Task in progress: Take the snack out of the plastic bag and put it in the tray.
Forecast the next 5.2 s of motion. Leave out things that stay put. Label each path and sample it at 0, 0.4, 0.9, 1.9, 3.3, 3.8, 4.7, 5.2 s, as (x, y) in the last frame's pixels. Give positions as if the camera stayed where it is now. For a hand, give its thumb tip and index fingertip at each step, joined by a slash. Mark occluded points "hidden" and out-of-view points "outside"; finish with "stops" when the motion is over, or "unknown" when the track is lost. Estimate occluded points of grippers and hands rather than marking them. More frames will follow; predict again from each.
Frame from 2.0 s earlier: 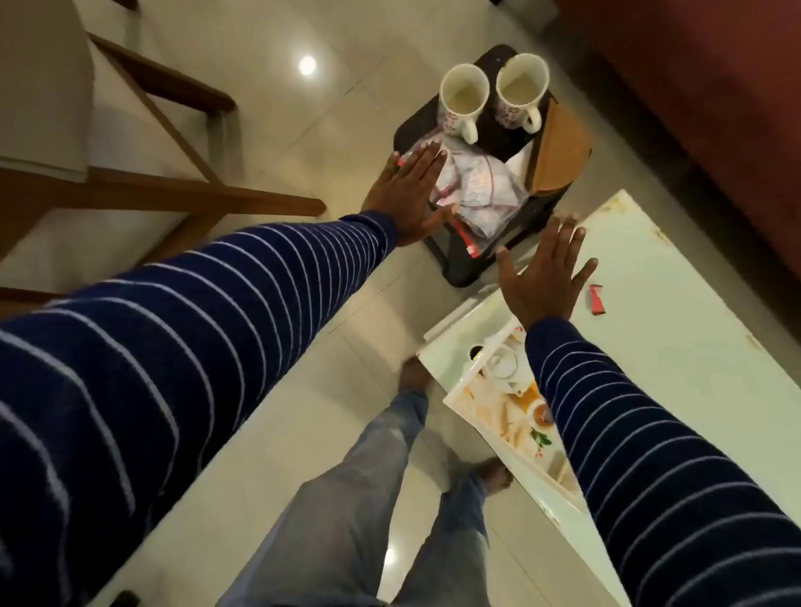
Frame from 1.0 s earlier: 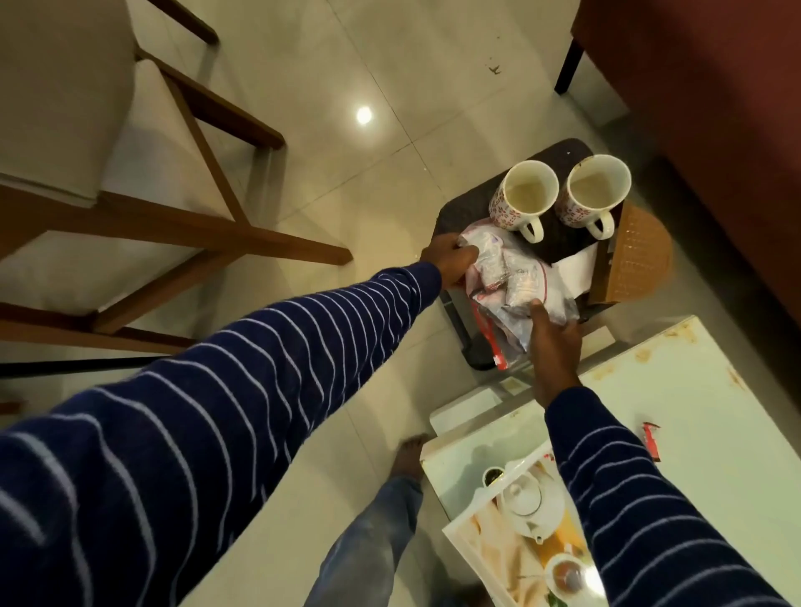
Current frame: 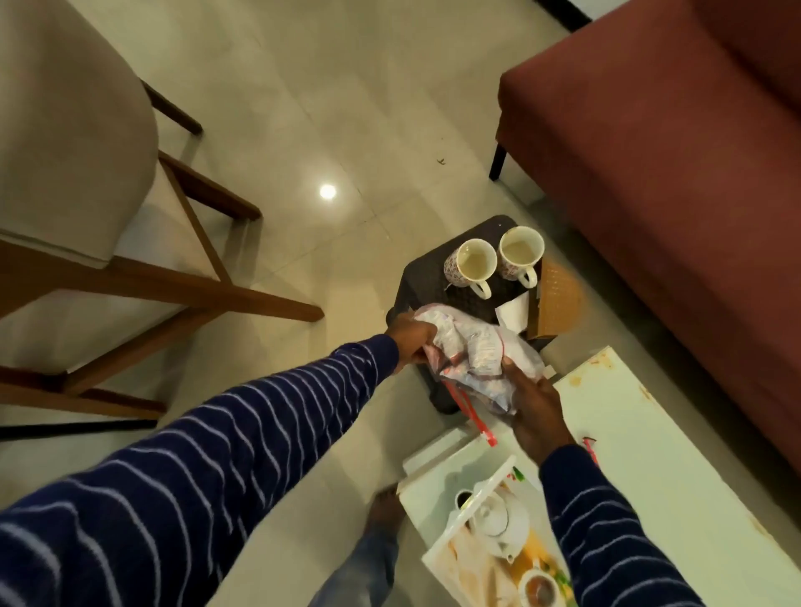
clear plastic bag with red zip: (473, 357) (535, 369) outside hidden hidden hidden hidden hidden
left hand: (432, 338)/(438, 327) (485, 346)/(486, 312) unknown
right hand: (505, 361)/(513, 354) (588, 407)/(598, 379) unknown

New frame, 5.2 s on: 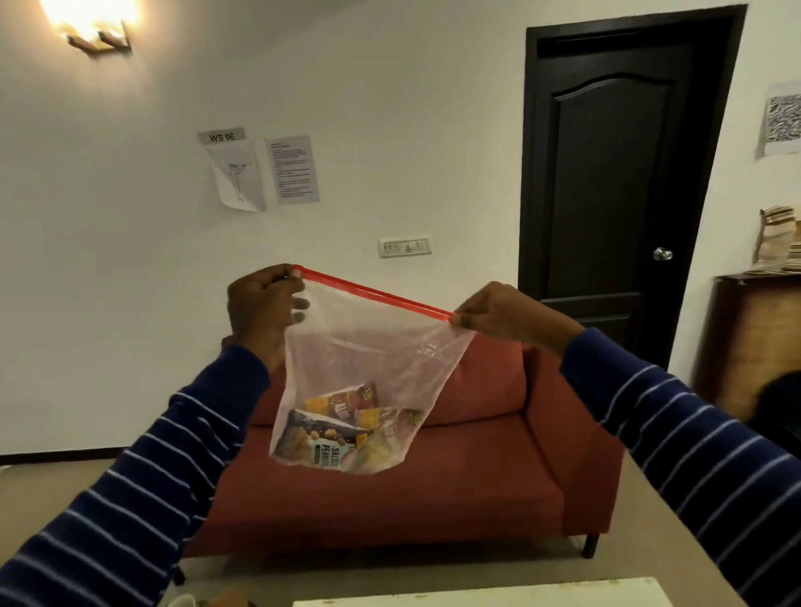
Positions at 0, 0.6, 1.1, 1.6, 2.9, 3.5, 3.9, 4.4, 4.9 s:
clear plastic bag with red zip: (360, 375) (386, 415) (420, 421) (428, 464) (435, 547) outside outside outside outside
orange and maroon snack packet: (390, 428) (408, 482) (419, 484) (445, 535) hidden (374, 566) outside outside outside
orange and maroon snack packet: (342, 403) (359, 446) (386, 444) (409, 493) hidden hidden outside outside outside
salted peanuts packet: (319, 443) (328, 491) (357, 464) (380, 516) hidden hidden hidden outside outside
left hand: (302, 276)/(305, 272) (336, 293)/(341, 292) (347, 314)/(352, 307) (373, 367)/(364, 353) (399, 564)/(410, 513) outside/(315, 603) outside outside outside
right hand: (452, 322)/(450, 327) (450, 335)/(445, 333) (387, 333)/(389, 354) (392, 348)/(394, 360) (402, 576)/(408, 606) (388, 564)/(382, 549) outside unknown

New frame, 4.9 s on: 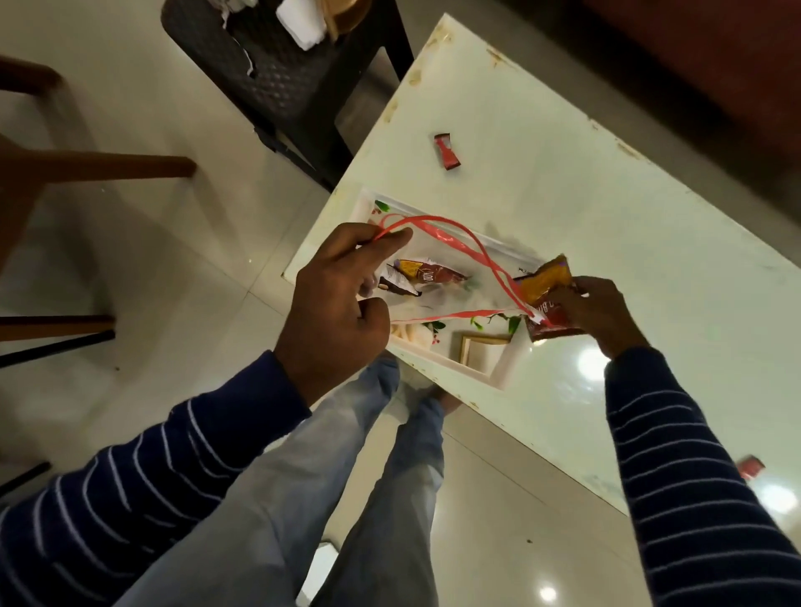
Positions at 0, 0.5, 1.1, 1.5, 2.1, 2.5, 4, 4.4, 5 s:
clear plastic bag with red zip: (447, 275) (448, 260) (465, 271) (514, 313) (451, 283) (418, 281) (450, 364) (453, 354) (401, 384)
orange and maroon snack packet: (546, 298) (534, 273) (518, 287) stops
orange and maroon snack packet: (429, 273) (425, 259) (436, 265) (438, 278) (440, 295) (664, 340) (482, 366) stops
salted peanuts packet: (396, 282) (395, 268) (404, 281) (398, 281) (390, 281) (385, 281) hidden (422, 361) (606, 342)
left hand: (375, 290)/(397, 228) (397, 276)/(411, 215) (411, 297)/(433, 226) (448, 355)/(471, 268) (423, 295)/(420, 255) (343, 294)/(361, 229) (446, 432)/(466, 360) (447, 447)/(426, 325) (343, 375)/(328, 359)
right hand: (552, 294)/(552, 294) (540, 257)/(538, 241) (617, 261)/(603, 233) (444, 278)/(435, 275) (442, 323)/(445, 282) (736, 354)/(715, 315) unknown

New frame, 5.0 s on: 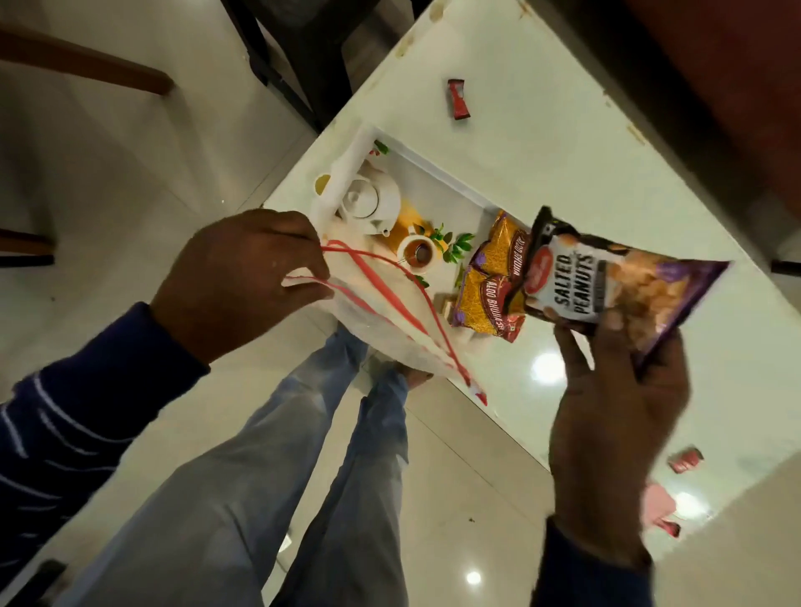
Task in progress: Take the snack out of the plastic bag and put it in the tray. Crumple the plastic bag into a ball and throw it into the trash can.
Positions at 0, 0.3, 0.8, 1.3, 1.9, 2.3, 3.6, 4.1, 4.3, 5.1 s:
clear plastic bag with red zip: (390, 313) (370, 343) (369, 341) (381, 369) (399, 317) (450, 134) outside outside outside outside
salted peanuts packet: (613, 288) (494, 290) (478, 264) (466, 276) (433, 261) stops
left hand: (327, 294)/(313, 274) (305, 319)/(297, 307) (293, 332)/(291, 312) (296, 343)/(295, 330) (351, 281)/(341, 270) unknown
right hand: (595, 312)/(605, 292) (490, 302)/(503, 289) (488, 265)/(491, 244) (463, 262)/(454, 256) (353, 328)/(394, 233) (771, 15)/outside unknown

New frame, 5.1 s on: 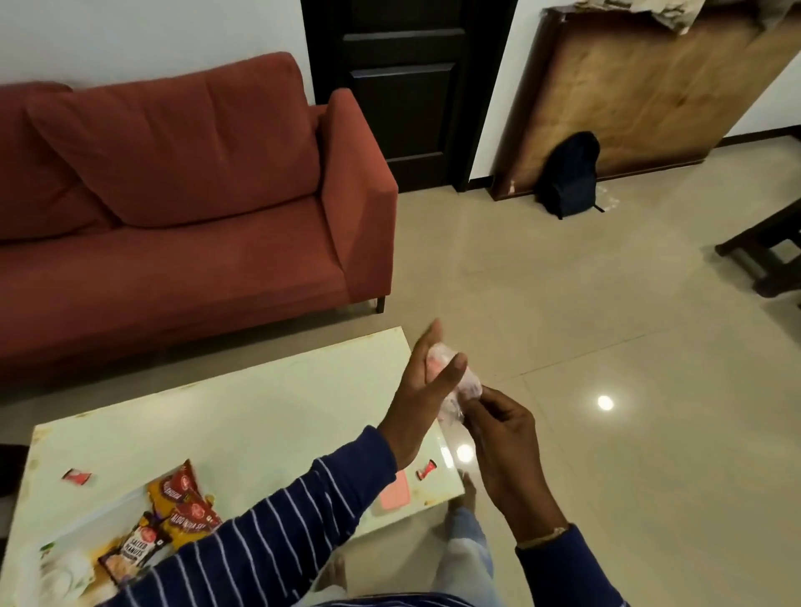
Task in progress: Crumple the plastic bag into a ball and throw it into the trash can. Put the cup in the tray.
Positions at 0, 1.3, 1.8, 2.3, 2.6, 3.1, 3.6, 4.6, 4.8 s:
clear plastic bag with red zip: (452, 375) (440, 386) (440, 386) (440, 386) (440, 386) hidden hidden hidden hidden
left hand: (467, 357)/(450, 323) (411, 403)/(411, 399) (308, 410)/(266, 377) (125, 549)/(52, 511) outside outside outside outside outside
right hand: (461, 398)/(453, 385) (465, 373)/(467, 372) (402, 366)/(403, 335) (272, 439)/(269, 384) (174, 499)/(165, 437) outside outside outside outside

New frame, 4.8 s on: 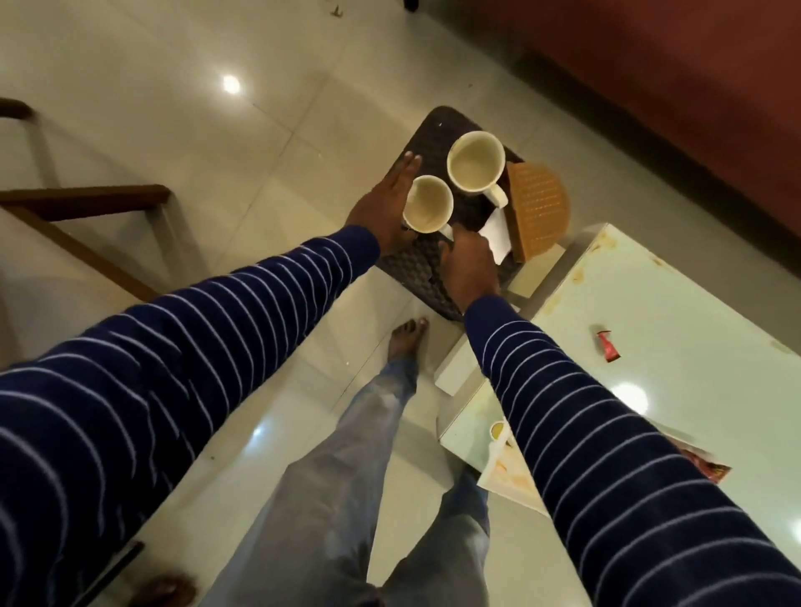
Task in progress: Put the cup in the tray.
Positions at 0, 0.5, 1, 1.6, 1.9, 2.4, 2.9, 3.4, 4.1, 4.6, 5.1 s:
white floral mug: (427, 205) (450, 247) (579, 429) (557, 433) (557, 430) (570, 438) stops
white floral mug: (477, 164) (477, 164) (477, 164) (477, 164) (477, 164) (477, 164) (474, 163) (479, 172) (528, 514) (527, 499) (523, 485)
left hand: (418, 238)/(412, 162) (458, 283)/(463, 224) (553, 441)/(595, 402) (540, 446)/(577, 413) (531, 437)/(581, 405) (474, 307)/(495, 261) (454, 203)/(464, 115) (485, 211)/(488, 136) (520, 541)/(567, 508) (512, 513)/(565, 499) (503, 492)/(553, 477)
right hand: (447, 239)/(453, 236) (471, 290)/(467, 306) (581, 469)/(579, 495) (550, 463)/(538, 472) (547, 460)/(539, 462) (567, 357)/(575, 343) (493, 203)/(499, 181) (501, 216)/(495, 207) (537, 567)/(524, 559) (528, 544)/(527, 541) (521, 524)/(521, 521)

